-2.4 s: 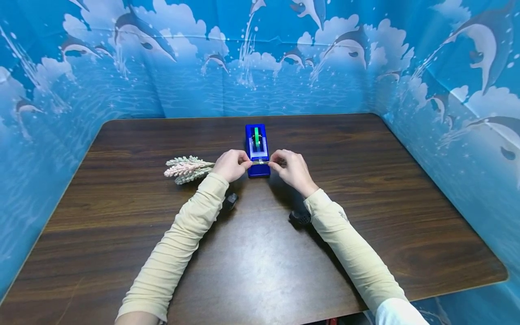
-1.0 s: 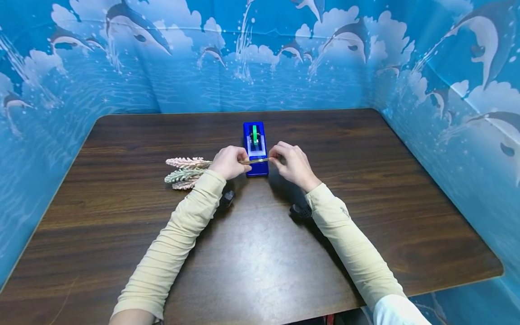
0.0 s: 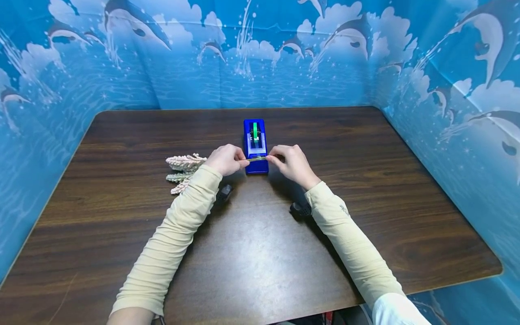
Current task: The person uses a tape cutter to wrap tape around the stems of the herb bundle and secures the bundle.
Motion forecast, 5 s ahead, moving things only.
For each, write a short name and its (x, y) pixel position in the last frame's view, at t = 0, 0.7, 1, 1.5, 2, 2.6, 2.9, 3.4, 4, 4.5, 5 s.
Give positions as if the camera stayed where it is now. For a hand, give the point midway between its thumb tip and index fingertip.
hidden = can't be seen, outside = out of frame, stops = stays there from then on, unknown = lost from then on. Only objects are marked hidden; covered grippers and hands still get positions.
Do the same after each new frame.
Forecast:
pink and green herb bundle: (193, 169) (196, 157) (193, 166) (194, 157) (191, 169) (193, 161) (191, 166) (191, 156) (187, 173) (192, 166) (192, 172)
right hand: (262, 159) (263, 163) (262, 161) (263, 163) (261, 159) (264, 164) (262, 163) (264, 169) (261, 168) (262, 169) (259, 173)

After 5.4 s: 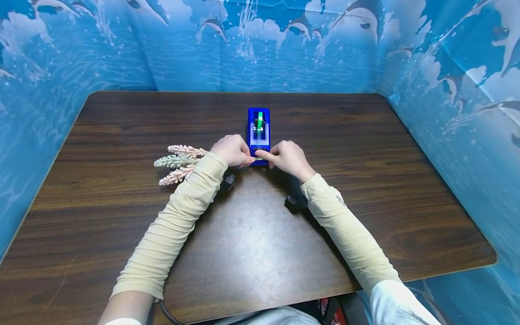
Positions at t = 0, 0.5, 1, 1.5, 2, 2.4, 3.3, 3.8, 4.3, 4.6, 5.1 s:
pink and green herb bundle: (192, 162) (190, 162) (192, 164) (194, 165) (191, 160) (181, 164) (178, 159) (175, 162) (178, 161) (183, 155) (183, 155)
left hand: (244, 162) (243, 164) (245, 167) (245, 167) (243, 172) (235, 174) (237, 171) (238, 170) (238, 165) (238, 163) (240, 160)
right hand: (258, 161) (259, 162) (260, 164) (258, 163) (257, 172) (260, 174) (265, 171) (268, 170) (267, 166) stops

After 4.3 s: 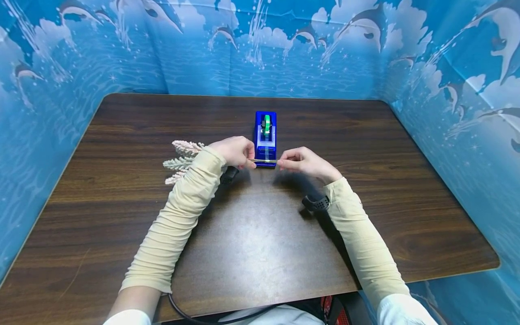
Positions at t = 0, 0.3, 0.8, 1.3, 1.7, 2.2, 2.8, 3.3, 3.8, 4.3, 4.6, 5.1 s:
pink and green herb bundle: (189, 159) (194, 154) (194, 154) (197, 153) (202, 155) (203, 151) (205, 146) (206, 143) (206, 149) stops
left hand: (246, 164) (246, 163) (248, 160) (248, 159) (250, 157) (251, 156) (252, 153) (251, 153) (250, 154) (250, 154) (252, 148) (254, 148)
right hand: (274, 166) (275, 165) (273, 164) (274, 161) (273, 161) (275, 158) (274, 156) (268, 154) stops

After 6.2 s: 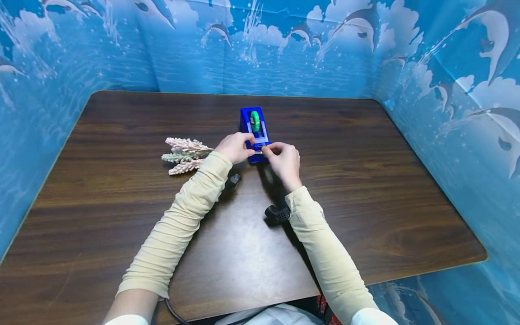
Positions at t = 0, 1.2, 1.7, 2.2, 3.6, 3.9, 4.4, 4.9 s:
pink and green herb bundle: (199, 155) (198, 146) (197, 144) (196, 143) (184, 140) (185, 138) (202, 123) hidden
left hand: (249, 149) (249, 147) (249, 147) (249, 148) (237, 143) (237, 142) (235, 148) unknown
right hand: (259, 148) (260, 149) (257, 152) (259, 154) (247, 149) (246, 147) (241, 162) unknown

